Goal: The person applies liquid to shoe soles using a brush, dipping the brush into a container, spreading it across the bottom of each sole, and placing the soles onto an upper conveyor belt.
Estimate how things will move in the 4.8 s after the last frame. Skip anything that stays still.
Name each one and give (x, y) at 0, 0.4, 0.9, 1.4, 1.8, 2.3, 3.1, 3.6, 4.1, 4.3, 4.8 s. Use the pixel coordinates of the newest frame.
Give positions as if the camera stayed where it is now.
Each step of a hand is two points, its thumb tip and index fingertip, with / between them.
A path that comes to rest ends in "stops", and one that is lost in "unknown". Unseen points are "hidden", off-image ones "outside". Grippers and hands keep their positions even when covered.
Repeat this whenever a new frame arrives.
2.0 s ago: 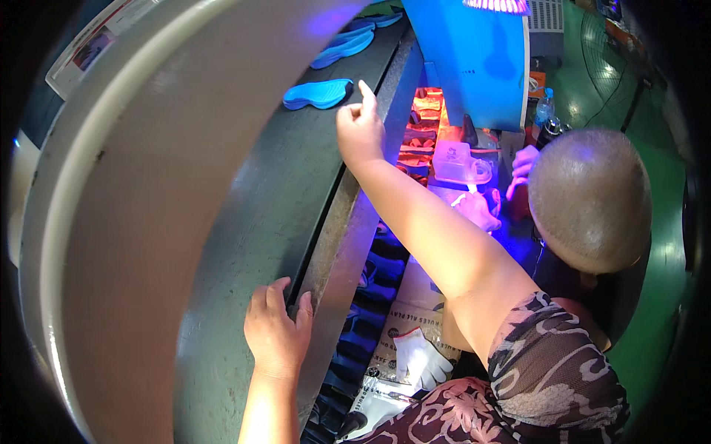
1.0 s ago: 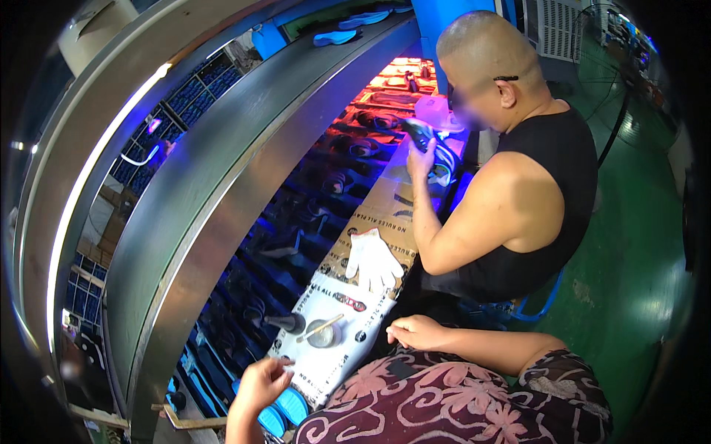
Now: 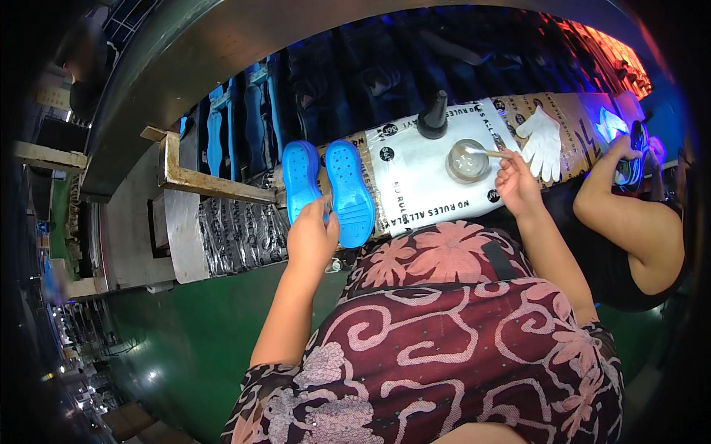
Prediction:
wooden-handled brush: (491, 153) (508, 165) (521, 165) (499, 189) (495, 187) (489, 201) (487, 202) (497, 198) (559, 197) (571, 214) (586, 216)
blue shoe sole: (301, 181) (305, 197) (327, 170) (370, 113) (368, 114) (374, 120) (369, 131) (377, 136) (398, 82) (602, 122) hidden
left hand: (335, 217)/(329, 201) (293, 221)/(282, 217) (329, 198)/(330, 185) (400, 188)/(375, 153) (397, 190)/(376, 158) (399, 193)/(381, 164) (406, 185)/(394, 158) (403, 196)/(398, 174) (382, 170)/(354, 125) (519, 199)/(498, 142) unknown
right hand: (514, 152)/(505, 152) (535, 161)/(515, 156) (524, 156)/(510, 161) (472, 186)/(471, 186) (476, 179)/(474, 186) (459, 200)/(466, 199) (462, 197)/(466, 196) (477, 188)/(476, 193) (529, 175)/(522, 184) (551, 195)/(541, 203) (573, 199)/(559, 205)

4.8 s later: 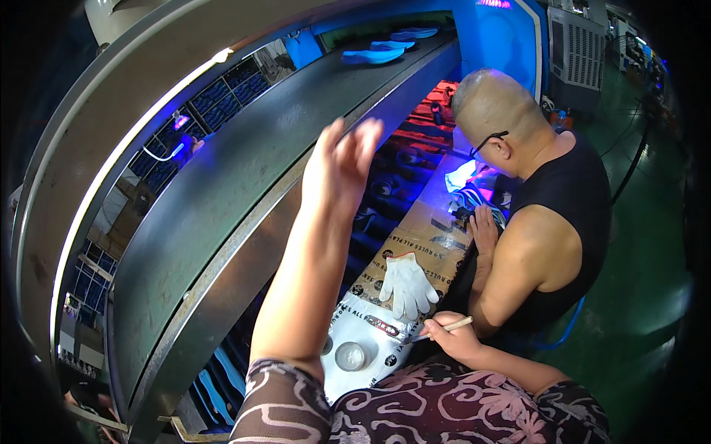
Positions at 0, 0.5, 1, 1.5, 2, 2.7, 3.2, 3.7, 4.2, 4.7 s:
wooden-handled brush: (438, 331) (401, 342) (369, 345) (360, 350) (362, 348) (345, 391) (343, 399) (346, 398) (344, 399) (377, 368)
blue shoe sole: hidden (300, 413) (303, 414) (300, 410) (259, 392) (253, 383) (254, 384) (254, 398) (264, 422) (223, 380)
left hand: (336, 123)/(351, 124) (300, 423)/(286, 414) (305, 428)/(294, 425) (303, 427)/(305, 425) (303, 407)/(288, 399) (307, 405)/(288, 395) (311, 406)/(293, 396) (310, 404)/(299, 398) (309, 406)/(286, 395) (282, 401)/(249, 383)
right hand: (429, 322)/(427, 332) (390, 336)/(389, 348) (357, 344)/(363, 347) (350, 354)/(356, 351) (353, 335)/(352, 347) (328, 391)/(338, 392) (327, 406)/(335, 401) (329, 404)/(337, 397) (327, 404)/(337, 399) (359, 361)/(365, 369)

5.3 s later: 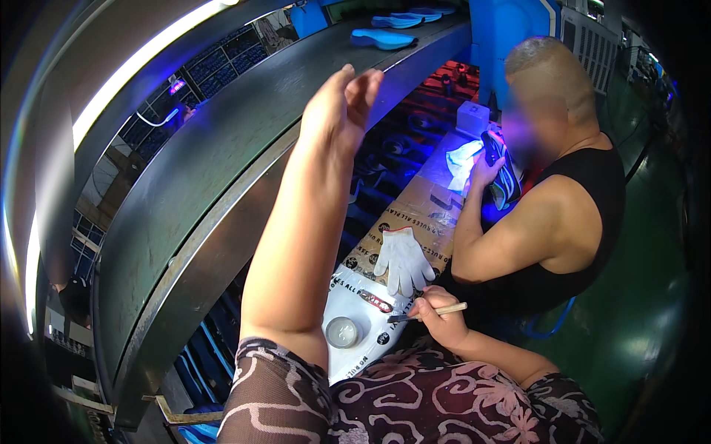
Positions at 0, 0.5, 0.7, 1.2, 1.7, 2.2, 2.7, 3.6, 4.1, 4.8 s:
wooden-handled brush: (429, 313) (403, 326) (384, 335) (373, 339) (338, 373) (343, 370) (348, 370) (344, 371) (396, 340) (435, 317)
blue shoe sole: hidden (268, 401) (270, 398) (248, 373) (249, 358) (257, 354) (252, 357) (243, 365) (247, 357) (410, 29)
left hand: (347, 69)/(355, 77) (265, 398)/(238, 387) (278, 411)/(255, 403) (284, 388)/(273, 378) (297, 385)/(282, 374) (303, 384)/(289, 374) (304, 383)/(287, 374) (299, 380)/(286, 370) (274, 394)/(258, 362) (332, 223)/(334, 212)
right hand: (419, 302)/(417, 314) (392, 319)/(391, 329) (370, 331)/(372, 341) (362, 324)/(363, 340) (318, 374)/(330, 375) (321, 370)/(334, 371) (330, 372)/(339, 369) (330, 368)/(339, 368) (381, 332)/(383, 343) (427, 305)/(425, 317)

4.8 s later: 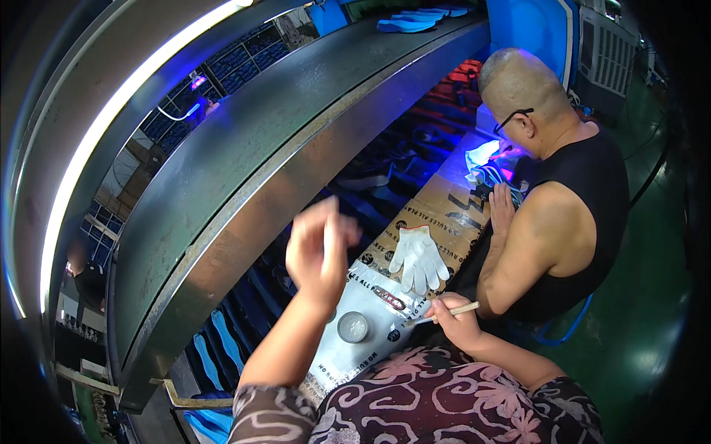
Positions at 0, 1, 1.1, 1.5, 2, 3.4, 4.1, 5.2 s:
wooden-handled brush: (442, 315) (386, 318) (374, 322) (275, 395) (258, 415) (394, 301) (362, 324) (340, 371)
blue shoe sole: hidden (225, 423) (225, 423) (225, 423) (240, 419) (289, 380) (288, 385) (251, 349)
blue shoe sole: hidden (219, 435) (219, 435) (219, 434) (225, 435) (245, 401) stops
stack of blue shoe soles: (216, 437) (216, 437) (216, 437) (215, 440) (219, 440) (250, 413) stops
stack of blue shoe soles: (235, 426) (235, 426) (235, 426) (235, 426) (242, 419) (276, 391) stops
left hand: (335, 219)/(337, 208) outside outside (212, 439)/(217, 434) (238, 439)/(236, 428) (264, 423)/(246, 417) (284, 403)/(276, 400) (300, 380)/(277, 367)
right hand: (435, 302)/(433, 315) (379, 304)/(377, 304) (371, 303)/(367, 315) (275, 392)/(252, 394) (259, 434)/(257, 404) (394, 273)/(381, 296) (349, 322)/(361, 323) (326, 372)/(332, 371)

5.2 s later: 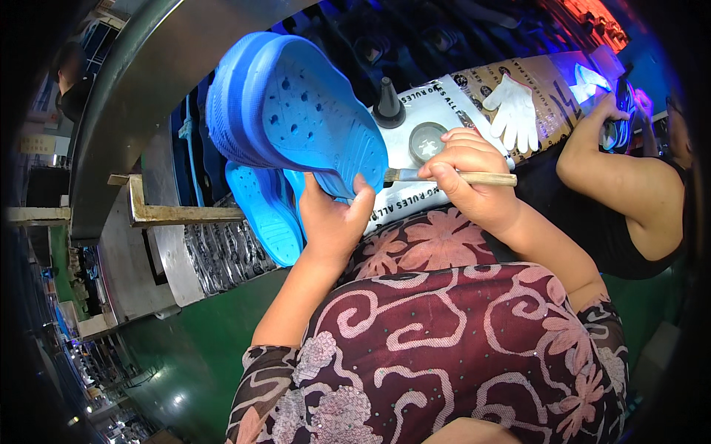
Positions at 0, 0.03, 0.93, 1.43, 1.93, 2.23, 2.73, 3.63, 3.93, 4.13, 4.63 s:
wooden-handled brush: (451, 176) (449, 178) (440, 179) (450, 177) (441, 173) (489, 152) (541, 163) (476, 154) (500, 160) (496, 156) (502, 168)
blue shoe sole: (298, 113) (297, 112) (293, 116) (287, 138) (286, 150) (237, 120) hidden hidden hidden hidden hidden
blue shoe sole: (264, 213) (264, 213) (264, 213) (264, 213) hidden hidden hidden (260, 209) (269, 206) (276, 209) (334, 107)
left hand: (360, 178)/(332, 149) (360, 178)/(333, 149) (359, 182)/(338, 156) (364, 180)/(345, 159) (360, 177)/(353, 161) (346, 158)/(319, 126) unknown
right hand: (434, 169)/(432, 174) (432, 170)/(430, 175) (422, 176)/(427, 176) (427, 173)/(432, 174) (423, 162)/(428, 170) (480, 132)/(471, 149) (540, 145)/(524, 158) (472, 138)/(460, 153) (500, 139)/(487, 156) (501, 133)/(487, 152) (497, 152)/(484, 167)

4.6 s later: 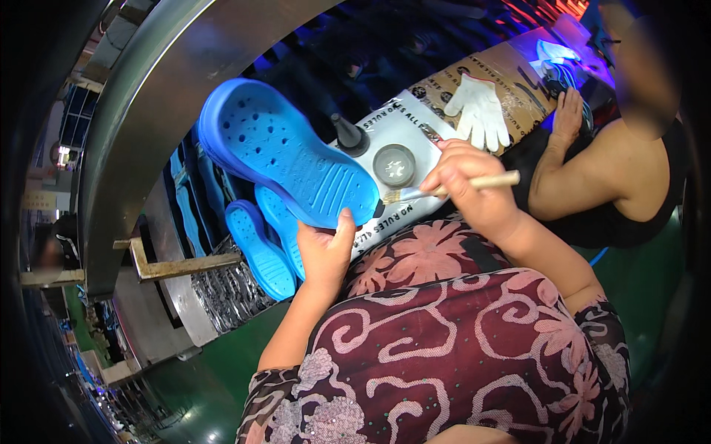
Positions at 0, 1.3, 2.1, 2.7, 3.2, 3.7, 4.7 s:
wooden-handled brush: (451, 186) (445, 201) (452, 188) (480, 178) (511, 173) (509, 167) (487, 159)
blue shoe sole: (289, 155) (283, 145) (281, 146) (275, 139) outside hidden hidden
blue shoe sole: (282, 228) (282, 228) (282, 228) (282, 228) (282, 228) (282, 228) (277, 203)
left hand: (346, 212)/(329, 194) (363, 202)/(355, 190) (364, 200)/(353, 184) (355, 195)/(348, 172) outside (355, 189)/(351, 189) (308, 233)/(306, 214)
right hand: (440, 173)/(434, 189) (428, 196)/(432, 198) (437, 178)/(436, 186) (476, 159)/(468, 177) (505, 157)/(498, 165) (505, 151)/(503, 162) (487, 139)/(473, 157)

